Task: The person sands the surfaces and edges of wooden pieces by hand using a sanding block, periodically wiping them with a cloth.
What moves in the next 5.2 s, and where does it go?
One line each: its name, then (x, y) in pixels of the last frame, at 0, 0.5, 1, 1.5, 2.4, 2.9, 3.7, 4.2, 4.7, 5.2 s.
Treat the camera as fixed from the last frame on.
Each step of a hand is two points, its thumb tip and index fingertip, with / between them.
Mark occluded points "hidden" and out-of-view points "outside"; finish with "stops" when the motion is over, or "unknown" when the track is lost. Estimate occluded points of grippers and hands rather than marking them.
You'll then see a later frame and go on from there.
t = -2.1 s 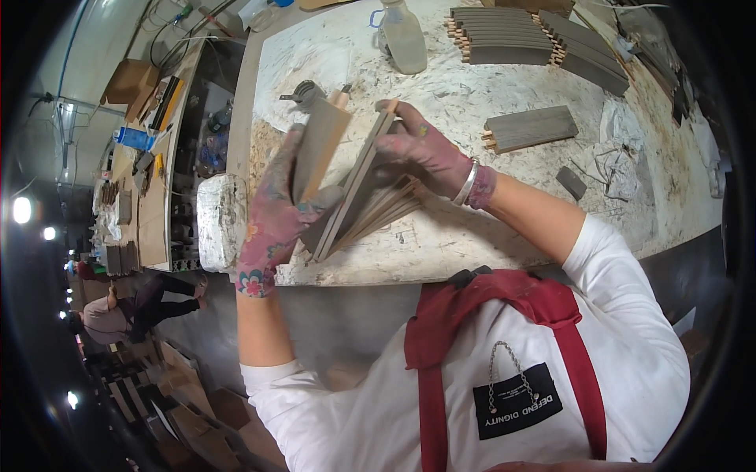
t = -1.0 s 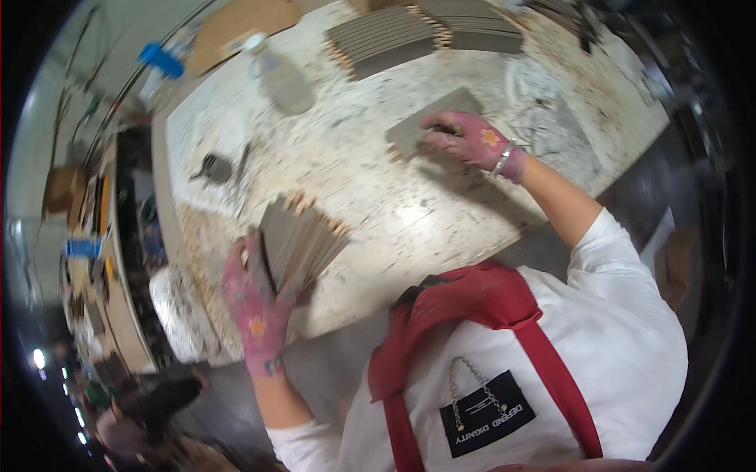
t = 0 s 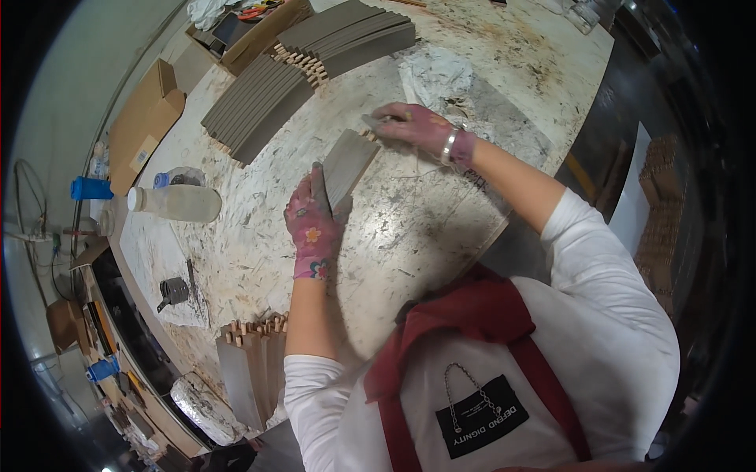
small grey sanding block: (373, 123) (400, 160) (306, 245) (267, 182) (280, 212) (326, 242) (413, 119) (366, 119) (387, 140) (327, 160)
grey wooden slat with dowels: (340, 172) (336, 174) (295, 220) (295, 220) (295, 220) (295, 220) (340, 170) (344, 173) (337, 191) (337, 191)
left hand: (342, 200)/(314, 165) (345, 197)/(319, 165) (395, 202)/(369, 180) (386, 193)/(366, 173) (376, 161)/(357, 141) (310, 186)/(314, 166) (342, 191)/(323, 163) (355, 195)/(321, 157) (377, 192)/(363, 160) (387, 191)/(374, 168)
right hand: (377, 128)/(372, 121) (400, 166)/(402, 151) (327, 238)/(313, 237) (285, 179)/(275, 160) (302, 205)/(283, 204) (346, 239)/(329, 237) (420, 131)/(414, 106) (370, 126)/(369, 112) (396, 145)/(392, 127) (330, 162)/(337, 151)

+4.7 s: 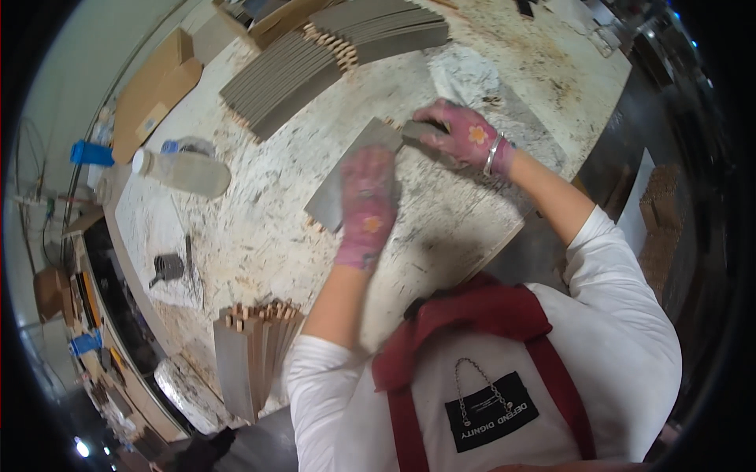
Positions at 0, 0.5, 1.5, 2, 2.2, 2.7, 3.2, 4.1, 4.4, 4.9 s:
small grey sanding block: (417, 131) (356, 142) (297, 178) (345, 135) (312, 151) (455, 104) (443, 150) (419, 176) (439, 158) (374, 113)
grey wooden slat with dowels: (350, 172) (350, 172) (350, 172) (350, 172) (350, 172) (342, 142) (319, 205) (231, 341) (229, 351) (227, 371)
left hand: (396, 183)/(385, 149) (405, 184)/(395, 159) (405, 182)/(393, 157) (345, 223)/(301, 198) (358, 217)/(320, 186) (352, 174)/(324, 136) (265, 237)/(345, 188) (255, 372)/(207, 341) (274, 358)/(221, 332) (362, 182)/(339, 150)
right hand: (423, 138)/(419, 120) (353, 147)/(359, 138) (305, 184)/(289, 172) (357, 144)/(348, 128) (315, 155)/(311, 137) (467, 107)/(456, 93) (457, 143)/(439, 125) (428, 171)/(411, 159) (445, 150)/(433, 141) (369, 116)/(377, 103)

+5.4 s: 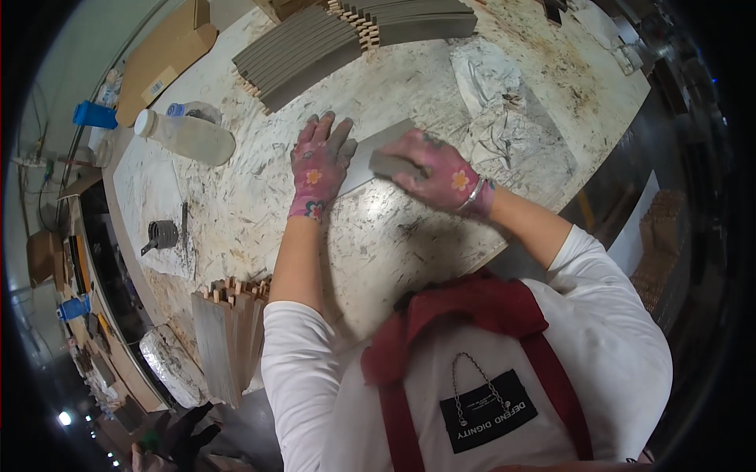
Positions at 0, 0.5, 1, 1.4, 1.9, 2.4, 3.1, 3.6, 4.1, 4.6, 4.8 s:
small grey sanding block: (389, 165) (417, 126) (431, 133) (442, 140) (331, 211) (343, 119) (374, 100) (349, 176) (319, 152) (407, 112) (368, 107)
left hand: (348, 145)/(347, 125) (348, 146)/(344, 126) (349, 151)/(348, 121) (351, 151)/(349, 122) (425, 166)/(408, 129) (400, 167)/(379, 136) (363, 158)/(355, 123) (409, 184)/(401, 158) (409, 174)/(394, 145) (407, 183)/(388, 148) (405, 184)/(377, 144)
right hand: (399, 180)/(387, 154) (419, 132)/(420, 120) (337, 221)/(331, 217) (449, 145)/(439, 132) (354, 209)/(332, 210) (350, 117)/(339, 103) (371, 106)/(373, 95) (358, 188)/(342, 174) (335, 158)/(324, 155) (407, 117)/(405, 107) (375, 116)/(372, 99)

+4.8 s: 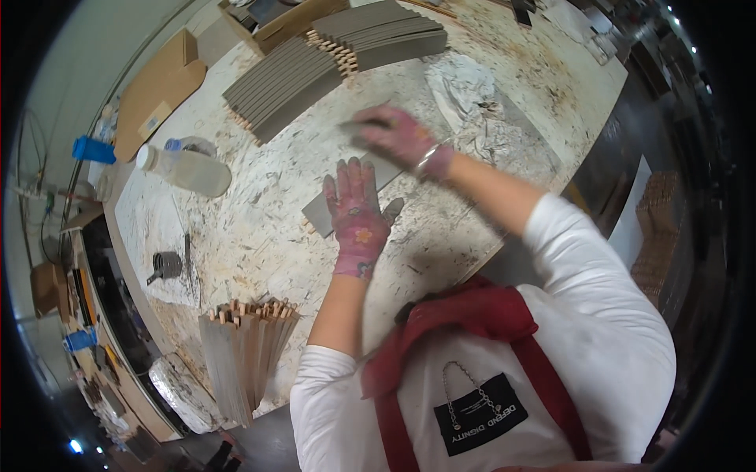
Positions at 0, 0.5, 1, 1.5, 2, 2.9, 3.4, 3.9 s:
small grey sanding block: (352, 131) (410, 105) (471, 123) (399, 216) (299, 209) (424, 185) (457, 164) (455, 144)
grey wooden slat with dowels: (351, 192) (363, 180) (361, 188) (362, 193) (362, 193) (362, 193) (373, 183) (330, 190)
stained white cloth: (470, 104) (470, 104) (470, 104) (470, 104) (449, 108) (420, 119) stops
left hand: (394, 201)/(364, 165) (348, 213)/(335, 178) (328, 200)/(324, 174) (416, 226)/(399, 202) (326, 208)/(315, 197) (459, 215)/(460, 195) (355, 211)/(346, 180) (253, 219)/(253, 207)
right hand: (359, 139)/(356, 123) (419, 106)/(411, 97) (474, 122)/(464, 112) (413, 221)/(394, 213) (436, 125)/(434, 107) (434, 198)/(406, 179) (476, 152)/(451, 147) (469, 133)/(444, 132)

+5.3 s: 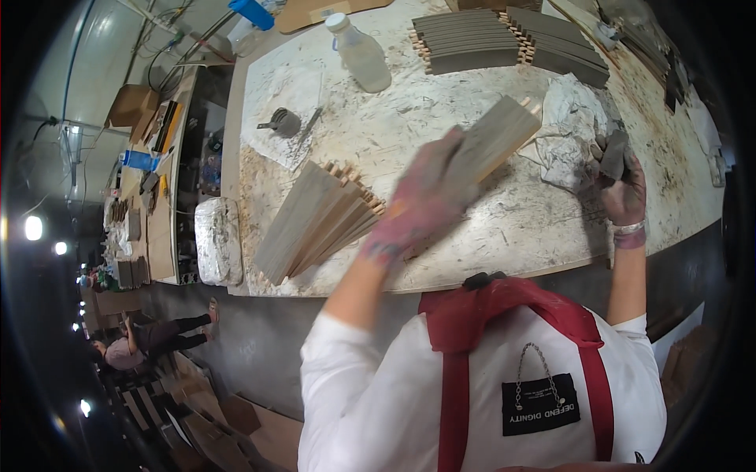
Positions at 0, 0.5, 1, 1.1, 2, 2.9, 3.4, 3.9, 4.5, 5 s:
small grey sanding block: (614, 155) (546, 164) (578, 144) (587, 148) (575, 177) (590, 179) (580, 180) (550, 154) (557, 199) (562, 165)
grey wooden slat with dowels: (478, 153) (291, 209) (287, 226) stops
grey wooden slat with dowels: hidden hidden hidden hidden hidden (527, 128) (514, 201) (519, 190) (514, 195) (514, 195)
stained white cloth: (572, 130) (572, 130) (599, 115) (613, 138) stops
row of stacked grey slats: (465, 41) (465, 41) (465, 41) (465, 41) (428, 48) (493, 86) stops
left hand: (471, 197)/(450, 137) (293, 258)/(266, 208) (308, 231)/(273, 153) (349, 176)/(339, 99) (419, 33)/(411, 22) (508, 129)/(512, 105) (504, 176)/(500, 156) (508, 220)/(512, 185) (495, 195)/(507, 173) (495, 189)/(507, 172)
right hand: (631, 158)/(611, 135) (563, 154)/(544, 146) (587, 127)/(581, 134) (598, 139)/(589, 134) (585, 171)/(571, 159) (601, 175)/(587, 162) (591, 174)/(578, 164) (553, 155)/(546, 146) (562, 212)/(556, 192) (566, 175)/(562, 160)

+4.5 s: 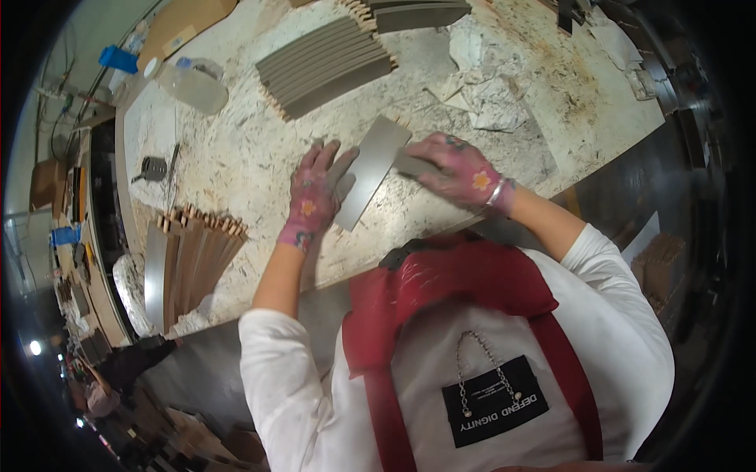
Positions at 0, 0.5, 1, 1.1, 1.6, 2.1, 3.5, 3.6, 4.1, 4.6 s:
small grey sanding block: (410, 164) (420, 123) (417, 110) (401, 106) (321, 203) (325, 157) (320, 198) (319, 224) (330, 138) (385, 98)
grey wooden slat with dowels: (367, 171) (367, 171) (369, 167) (374, 169) (358, 175) (338, 182) (338, 182) (338, 182) (338, 182) (357, 171)
left hand: (350, 177)/(355, 151) (349, 171)/(357, 150) (373, 197)/(366, 157) (376, 194)/(373, 158) (425, 198)/(412, 171) (420, 189)/(406, 159) (405, 204)/(385, 171) (406, 203)/(387, 174) (365, 214)/(331, 181) (357, 202)/(331, 167)
right hand: (420, 177)/(407, 157) (428, 132)/(418, 117) (425, 119)/(418, 102) (407, 113)/(400, 98) (335, 206)/(315, 199) (328, 159)/(326, 147) (335, 205)/(321, 193) (332, 224)/(323, 217) (339, 149)/(333, 127) (384, 98)/(388, 86)

